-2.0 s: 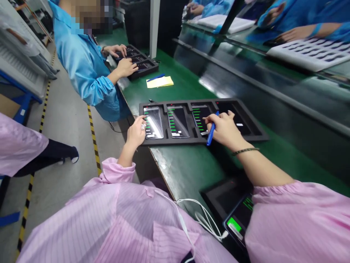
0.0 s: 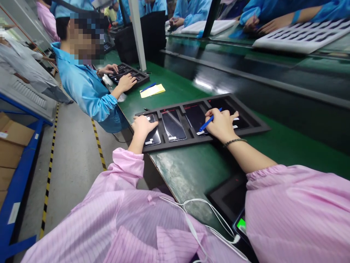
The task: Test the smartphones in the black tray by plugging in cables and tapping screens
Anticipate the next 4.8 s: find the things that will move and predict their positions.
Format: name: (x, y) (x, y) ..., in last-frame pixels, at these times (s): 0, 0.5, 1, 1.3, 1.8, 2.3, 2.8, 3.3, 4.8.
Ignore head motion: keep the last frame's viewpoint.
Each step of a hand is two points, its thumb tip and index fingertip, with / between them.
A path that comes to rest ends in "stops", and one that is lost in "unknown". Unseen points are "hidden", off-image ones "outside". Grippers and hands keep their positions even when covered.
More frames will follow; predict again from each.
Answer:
blue pen: (211, 120) (211, 119) (180, 122) (178, 123) (198, 111) (209, 112) (209, 117) (197, 117) (192, 119)
left hand: (157, 122)/(142, 120) (157, 123)/(144, 121) (157, 123)/(144, 121) (157, 122)/(144, 121) (157, 121)/(144, 121) (140, 118)/(139, 123) (143, 128)/(139, 128) (146, 122)/(140, 124) (149, 127)/(142, 129)
right hand: (206, 119)/(204, 118) (208, 118)/(204, 118) (178, 125)/(178, 121) (178, 125)/(178, 121) (195, 117)/(195, 112) (205, 118)/(207, 113) (199, 119)/(210, 116) (179, 120)/(195, 116) (175, 123)/(192, 118)

